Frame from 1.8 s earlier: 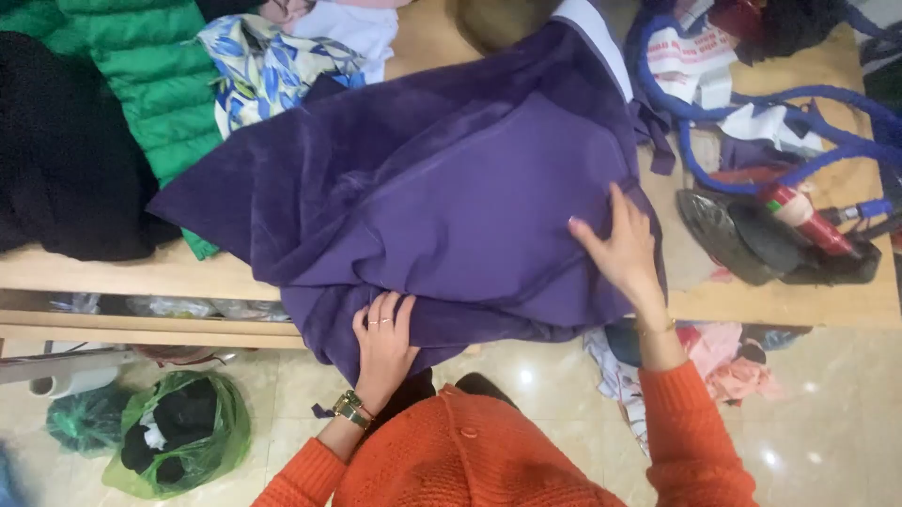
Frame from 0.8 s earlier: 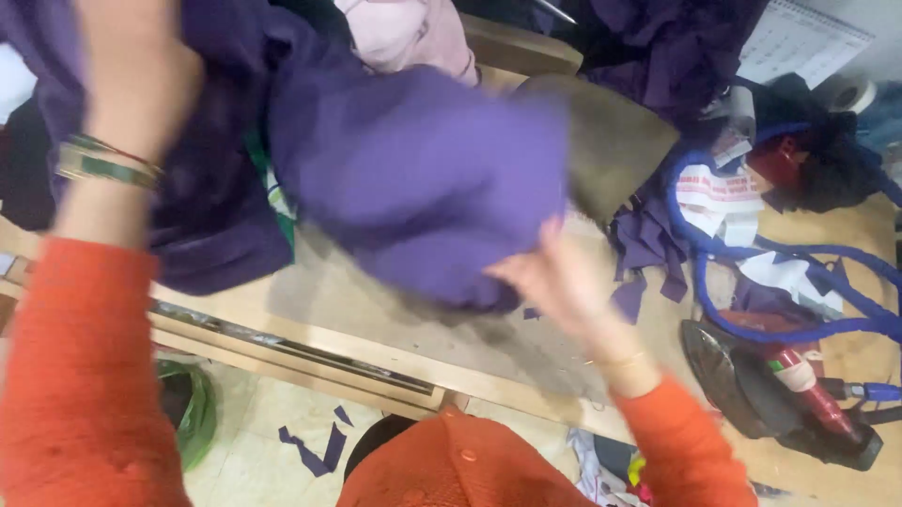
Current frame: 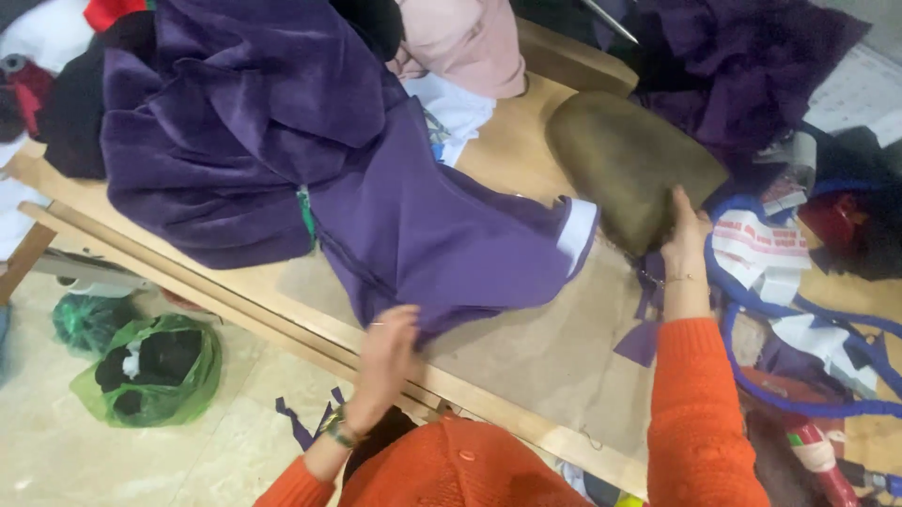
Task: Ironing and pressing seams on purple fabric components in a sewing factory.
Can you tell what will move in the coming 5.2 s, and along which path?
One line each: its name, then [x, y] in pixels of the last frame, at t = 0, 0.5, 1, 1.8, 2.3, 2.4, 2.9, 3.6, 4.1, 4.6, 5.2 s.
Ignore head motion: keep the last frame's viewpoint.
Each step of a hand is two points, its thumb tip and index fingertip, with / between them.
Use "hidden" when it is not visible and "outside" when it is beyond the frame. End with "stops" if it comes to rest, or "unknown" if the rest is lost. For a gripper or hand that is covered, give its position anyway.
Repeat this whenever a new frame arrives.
purple fabric garment: [317, 176] [315, 189] [246, 135] [324, 179] [417, 234] [377, 252] [338, 214] [367, 233] [369, 241] [348, 246] [371, 240]
olive-brown pressing ham: [630, 169] [615, 222] [523, 348] [521, 347] [521, 347] [521, 347] [521, 347] hidden hidden hidden hidden
left hand: [415, 328]/[419, 322] [172, 258]/[170, 243] [213, 56]/[237, 18] [288, 252]/[308, 213] [196, 212]/[197, 156] [224, 288]/[244, 258] [381, 382]/[389, 365] [396, 373]/[379, 369] [432, 244]/[419, 255] [501, 320]/[505, 285] [530, 400]/[545, 347]
right hand: [674, 178]/[697, 201] [682, 241]/[684, 238] [606, 335]/[637, 322] [702, 241]/[691, 221] outside outside [488, 376]/[534, 350] [678, 344]/[681, 342] [665, 382]/[676, 379] [598, 383]/[650, 378] [634, 394]/[645, 389]

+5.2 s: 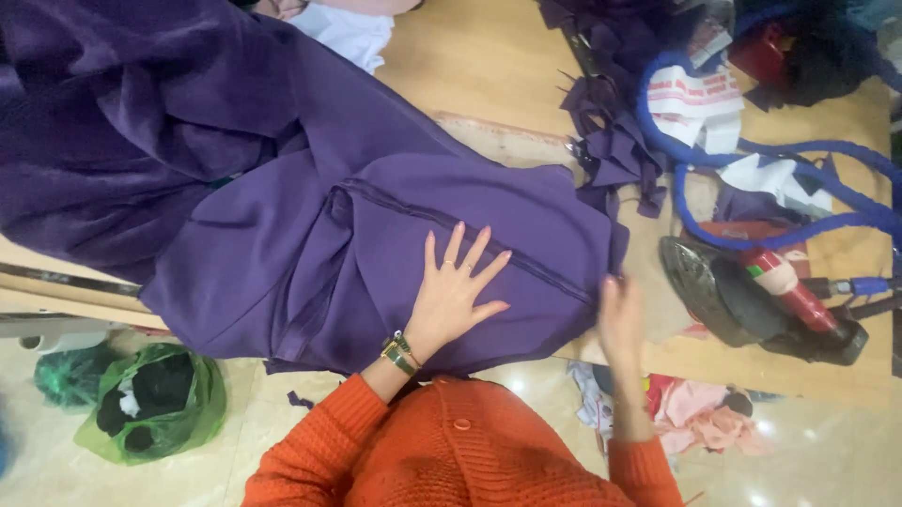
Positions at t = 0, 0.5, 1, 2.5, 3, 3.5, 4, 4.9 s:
purple fabric garment: [303, 197] [304, 212] [309, 230] [286, 217] stops
steam iron with red handle and blue hose: [761, 300] [761, 300] [761, 300] [767, 312] [600, 326] [529, 307] [545, 324] [530, 323]
left hand: [509, 310]/[510, 256] [405, 300]/[396, 311] [437, 319]/[425, 301] [437, 312]/[423, 275] [467, 344]/[440, 293] [581, 391]/[576, 338] [569, 406]/[575, 363] [373, 278]/[375, 253]
right hand: [610, 279]/[620, 273] [597, 277]/[598, 277] [611, 274]/[612, 278] [768, 292]/[782, 272] [572, 316]/[601, 284] [496, 288]/[529, 245] [509, 311]/[538, 274] [477, 329]/[513, 307]

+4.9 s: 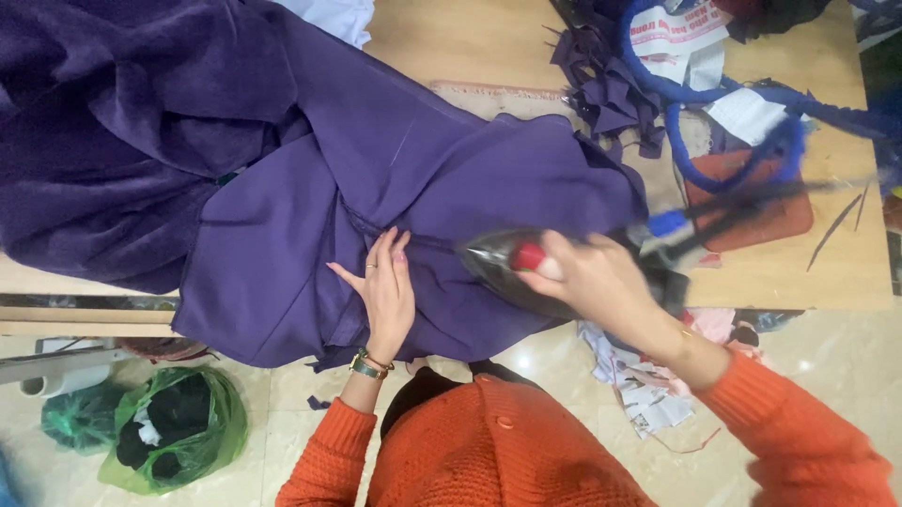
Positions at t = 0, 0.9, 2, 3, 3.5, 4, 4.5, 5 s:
purple fabric garment: [296, 190] [296, 190] [322, 183] [315, 181] [293, 177] [273, 174] [259, 174] [259, 174]
steam iron with red handle and blue hose: [564, 270] [483, 249] [684, 276] [724, 312] [673, 275] [605, 253] [504, 221] [557, 233]
left hand: [400, 252]/[397, 229] [339, 281]/[338, 252] [432, 212]/[411, 204] [517, 251]/[522, 211] [452, 226]/[441, 185] [411, 244]/[398, 197] [381, 216]/[382, 203] [376, 215]/[378, 198]
right hand: [515, 282]/[547, 256] [430, 264]/[451, 234] [650, 287]/[681, 262] [708, 305]/[717, 271] [643, 272]/[665, 242] [571, 247]/[603, 230] [458, 212]/[491, 193] [511, 232]/[543, 208]

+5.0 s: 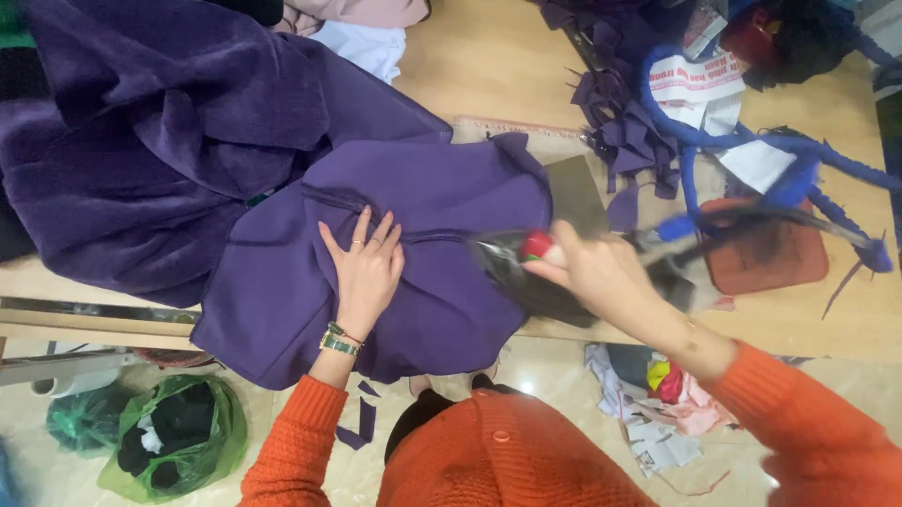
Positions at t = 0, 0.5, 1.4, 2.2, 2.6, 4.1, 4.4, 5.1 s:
purple fabric garment: [282, 197] [282, 197] [288, 221] [381, 247] [339, 228] [390, 168] [329, 213] [338, 222]
steam iron with red handle and blue hose: [575, 275] [562, 260] [785, 244] [795, 251] [802, 255] stops
left hand: [396, 243]/[399, 226] [400, 258]/[397, 236] [499, 329]/[492, 311] [639, 394]/[640, 386] [410, 286]/[408, 271] [154, 316]/[145, 297] [313, 377]/[296, 339] [390, 302]/[389, 300]
right hand: [528, 269]/[560, 246] [518, 252]/[546, 229] [793, 187]/[801, 193] [766, 222]/[760, 201] [488, 190]/[488, 170] [732, 208]/[718, 179] [626, 283]/[611, 282] [636, 354]/[649, 340]

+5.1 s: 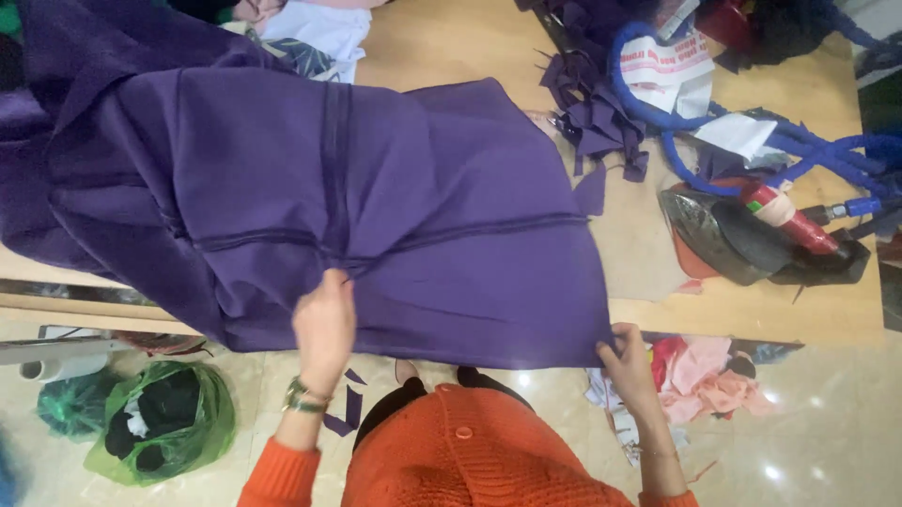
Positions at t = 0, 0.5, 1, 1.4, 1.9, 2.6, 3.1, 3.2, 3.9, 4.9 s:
purple fabric garment: [303, 204] [296, 211] [275, 212] stops
steam iron with red handle and blue hose: [758, 237] [758, 237] [758, 237] [758, 237] [759, 234] [599, 244] [483, 241] [505, 243] [482, 249] [458, 255]
left hand: [350, 283]/[348, 280] [396, 235]/[383, 230] [402, 263]/[390, 234] [434, 290]/[414, 250] [537, 291]/[526, 246] [443, 278]/[410, 244] [395, 278]/[373, 253] [393, 279]/[372, 253] [365, 313]/[341, 285] [365, 325]/[344, 298]
right hand: [605, 338]/[618, 325] [579, 204]/[581, 199] [538, 222]/[557, 203] [559, 231]/[561, 209] [743, 223]/[769, 199] [572, 260]/[596, 231] [445, 255]/[467, 223] [470, 258]/[489, 226] [442, 265]/[463, 229] [415, 267]/[438, 231]

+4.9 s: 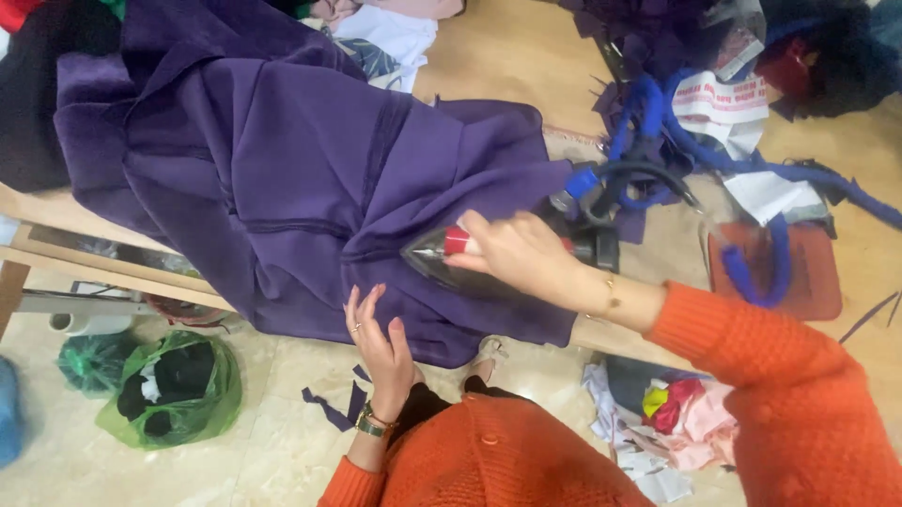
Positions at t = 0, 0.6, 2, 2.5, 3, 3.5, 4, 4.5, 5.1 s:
purple fabric garment: [317, 197] [317, 197] [317, 197] [311, 216] [370, 225] [362, 218] stops
steam iron with red handle and blue hose: [505, 258] [635, 285] [809, 283] [816, 280] [816, 280] [816, 280] [794, 282] [795, 281] [587, 256]
left hand: [396, 318]/[378, 289] [460, 290]/[443, 251] [540, 349]/[554, 302] [523, 329]/[527, 323] [651, 327]/[649, 318] [496, 289]/[492, 246] [524, 303]/[521, 252] [544, 308]/[545, 257] [479, 298]/[465, 258]
right hand: [454, 266]/[480, 235] [591, 288]/[616, 260] [803, 253]/[810, 258] [595, 178]/[596, 169] [654, 181]/[668, 165] [533, 270]/[512, 233] [797, 297]/[822, 252] [773, 277]/[805, 243] [543, 263]/[564, 234]

